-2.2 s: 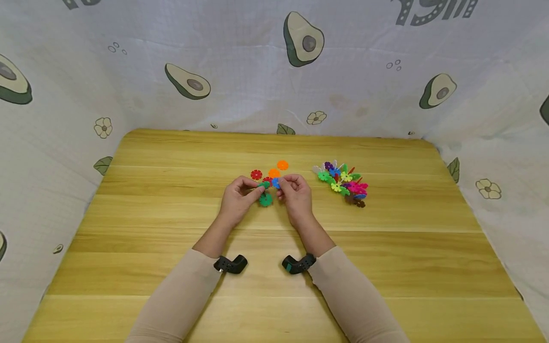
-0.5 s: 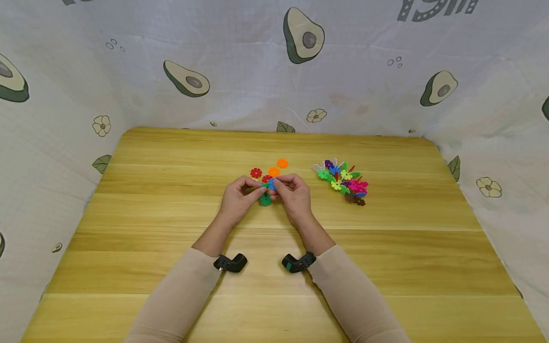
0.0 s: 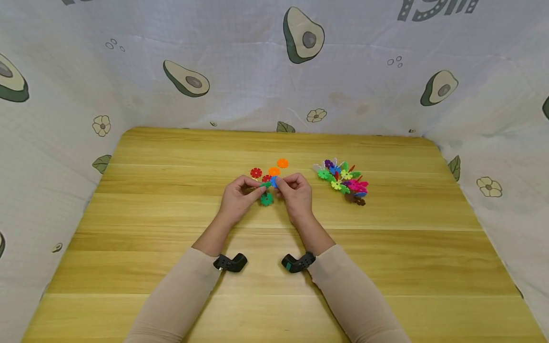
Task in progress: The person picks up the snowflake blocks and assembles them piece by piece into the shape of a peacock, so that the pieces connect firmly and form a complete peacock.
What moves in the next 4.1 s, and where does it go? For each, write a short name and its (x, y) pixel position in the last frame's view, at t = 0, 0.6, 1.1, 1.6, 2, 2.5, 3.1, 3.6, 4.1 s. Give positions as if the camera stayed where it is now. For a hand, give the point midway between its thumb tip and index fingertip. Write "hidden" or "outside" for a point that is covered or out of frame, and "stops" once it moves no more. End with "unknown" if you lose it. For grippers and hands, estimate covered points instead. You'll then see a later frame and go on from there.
blue snowflake block: (274, 182) (274, 184) (274, 184) hidden hidden hidden hidden (291, 200) (291, 200)
left hand: (272, 188) (271, 186) (272, 187) (265, 182) (261, 180) (263, 181) (266, 182) (269, 185) (271, 185)
right hand: (290, 180) (289, 182) (288, 183) (297, 178) (276, 187) (276, 191) (284, 179) stops

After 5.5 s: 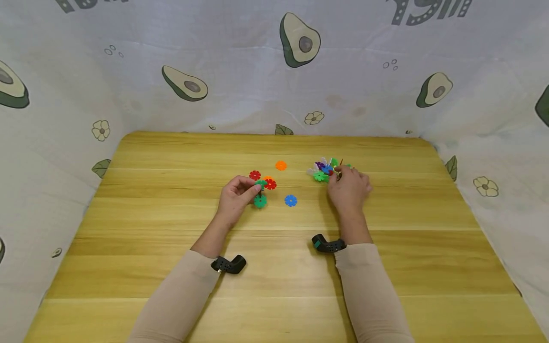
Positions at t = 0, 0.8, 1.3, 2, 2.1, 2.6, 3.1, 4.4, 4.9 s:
multicolored snowflake block assembly: (328, 171) (321, 179) (319, 178) (322, 172) (321, 173) (306, 178) (295, 183) (289, 185) (284, 189)
green and brown snowflake block cluster: (261, 193) (260, 194) (261, 194) (260, 192) (260, 192) (274, 193) (273, 193) (272, 197) (263, 192)
red snowflake block: (271, 185) (271, 185) (271, 185) (270, 184) (270, 184) (285, 187) (283, 185) hidden hidden
left hand: (268, 186) (268, 186) (268, 186) (267, 184) (268, 183) (281, 184) (280, 184) (281, 189) (274, 183)
right hand: (347, 172) (340, 173) (340, 175) (343, 158) (342, 158) (333, 158) (316, 162) (307, 165) (302, 167)

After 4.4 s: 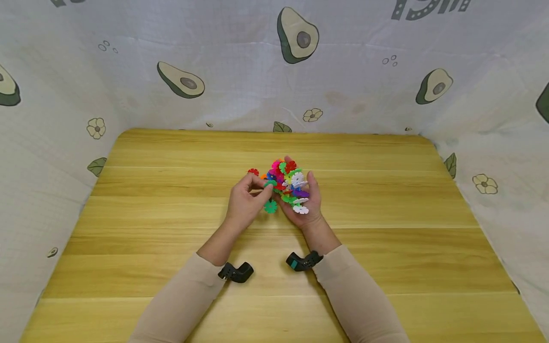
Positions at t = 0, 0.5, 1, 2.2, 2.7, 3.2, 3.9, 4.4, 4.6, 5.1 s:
multicolored snowflake block assembly: (287, 184) (282, 188) (283, 189) (292, 184) (309, 178) (314, 177) (320, 177) (323, 177) stops
green and brown snowflake block cluster: (270, 195) (261, 191) (263, 194) (276, 186) (291, 183) (298, 175) (308, 176) (312, 176) (315, 177) (321, 178)
left hand: (279, 188) (272, 182) (275, 186) (279, 180) (273, 179) (299, 179) (311, 179) (316, 181) stops
right hand: (306, 163) (300, 166) (300, 167) (312, 163) (341, 159) (345, 168) (353, 161) (358, 159) (358, 159) (371, 160)

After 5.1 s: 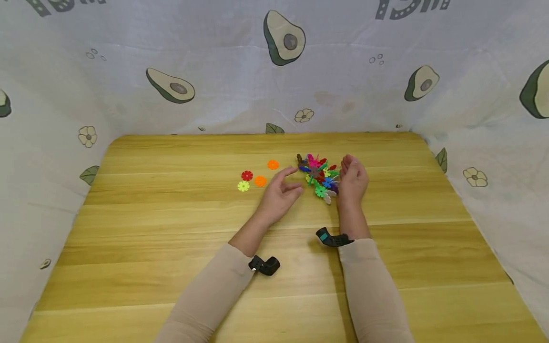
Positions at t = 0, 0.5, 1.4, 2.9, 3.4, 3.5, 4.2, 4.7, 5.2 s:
blue snowflake block: (284, 200) (284, 200) hidden hidden (282, 198) (281, 199) (266, 186) (265, 185) (255, 168)
orange snowflake block: (260, 181) (260, 181) (265, 188) (261, 191) (246, 169) (245, 168) (255, 174) (258, 174) (239, 168)
yellow snowflake block: (244, 186) (244, 186) (248, 192) (253, 192) (248, 178) (247, 177) (256, 183) (258, 183) (247, 174)
left hand: (309, 178) (254, 169) (258, 192) (265, 185) (254, 175) (254, 176) (261, 182) (263, 181) (253, 172)
right hand: (362, 158) (339, 149) (273, 188) (270, 191) (287, 195) (286, 198) (276, 187) (276, 186) (274, 170)

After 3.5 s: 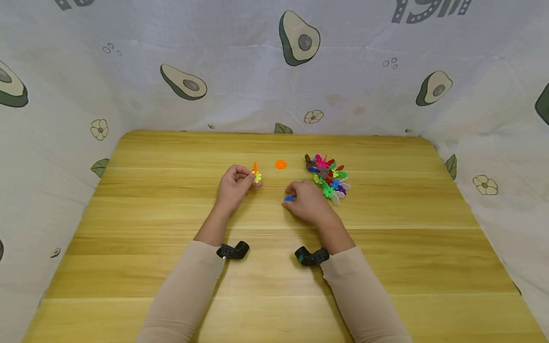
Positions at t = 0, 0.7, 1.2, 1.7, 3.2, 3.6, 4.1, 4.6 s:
blue snowflake block: (289, 199) (275, 185) (274, 184) (264, 167) (253, 165) (233, 160) stops
orange snowflake block: (255, 167) (265, 173) (267, 174) (249, 167) (246, 177) (233, 174) stops
orange snowflake block: (280, 165) (280, 165) (280, 165) hidden (265, 177) (249, 167) stops
yellow snowflake block: (256, 176) (265, 183) (267, 182) (256, 173) (256, 173) (240, 166) stops
left hand: (262, 175) (270, 181) (272, 181) (262, 171) (264, 175) (250, 168) (249, 164) (256, 166)
right hand: (294, 199) (285, 187) (285, 186) (282, 170) (273, 178) (262, 180) (269, 177) (271, 174)

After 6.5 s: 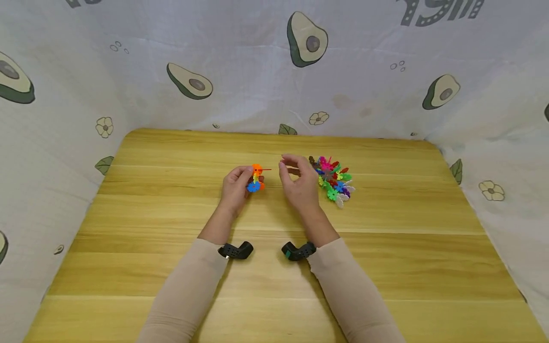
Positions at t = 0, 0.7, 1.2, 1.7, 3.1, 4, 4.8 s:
multicolored snowflake block assembly: (331, 179) (331, 179) (325, 179) (311, 181) (301, 183) (294, 180) (290, 180)
right hand: (292, 159) (348, 150) (338, 165) (326, 171) (317, 177) (310, 174) (306, 175)

